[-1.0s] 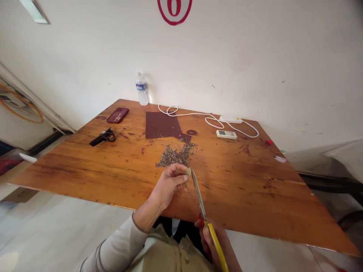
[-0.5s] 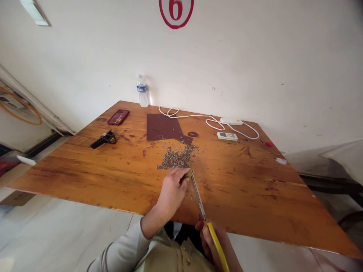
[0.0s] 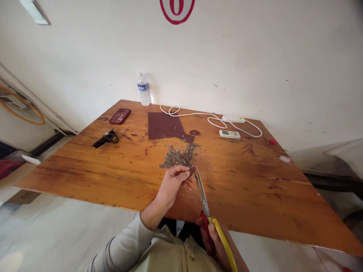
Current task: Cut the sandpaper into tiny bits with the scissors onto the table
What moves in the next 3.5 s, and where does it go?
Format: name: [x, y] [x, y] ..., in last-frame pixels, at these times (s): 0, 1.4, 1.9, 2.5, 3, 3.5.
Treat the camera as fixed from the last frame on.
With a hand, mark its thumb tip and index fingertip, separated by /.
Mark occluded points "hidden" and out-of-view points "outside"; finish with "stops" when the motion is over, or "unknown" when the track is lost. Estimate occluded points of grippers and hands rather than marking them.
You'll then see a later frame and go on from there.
small piece of brown sandpaper: [191, 172] [193, 185] [195, 189] [198, 194] stops
left hand: [197, 171]/[193, 177] [199, 180]/[192, 182] [199, 184]/[192, 188] [204, 190]/[195, 194] stops

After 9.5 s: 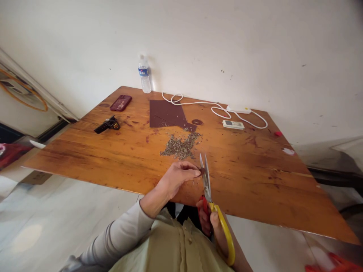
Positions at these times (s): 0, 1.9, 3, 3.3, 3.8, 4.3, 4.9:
scissors with yellow and red handles: [209, 199] hidden [208, 191] [209, 192] [207, 198] [201, 206] [197, 211]
small piece of brown sandpaper: [200, 172] [198, 175] [200, 167] [201, 168] [198, 175] [190, 185] [189, 189]
left hand: [207, 173]/[199, 172] [202, 176]/[196, 178] [203, 168]/[197, 168] [205, 169]/[199, 168] [202, 177]/[195, 175] [196, 187]/[188, 182] [193, 191]/[187, 186]

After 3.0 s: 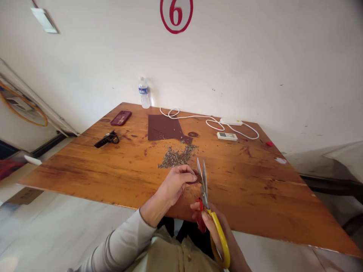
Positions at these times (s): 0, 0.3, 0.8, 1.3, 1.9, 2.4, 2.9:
scissors with yellow and red handles: [205, 203] [206, 205] [205, 211] [199, 221] [196, 226] [195, 230] hidden
small piece of brown sandpaper: [196, 179] [197, 180] [194, 187] [187, 197] [187, 202] [186, 209] [184, 208]
left hand: [199, 180]/[193, 180] [200, 180]/[195, 180] [197, 189]/[191, 187] [193, 199]/[185, 195] [190, 204]/[185, 199] [189, 211]/[183, 204] [187, 209]/[181, 203]
right hand: [200, 208]/[191, 208] [202, 208]/[191, 207] [202, 220]/[191, 224] [199, 229]/[186, 227] [196, 233]/[184, 231] [191, 238]/[185, 241] unknown

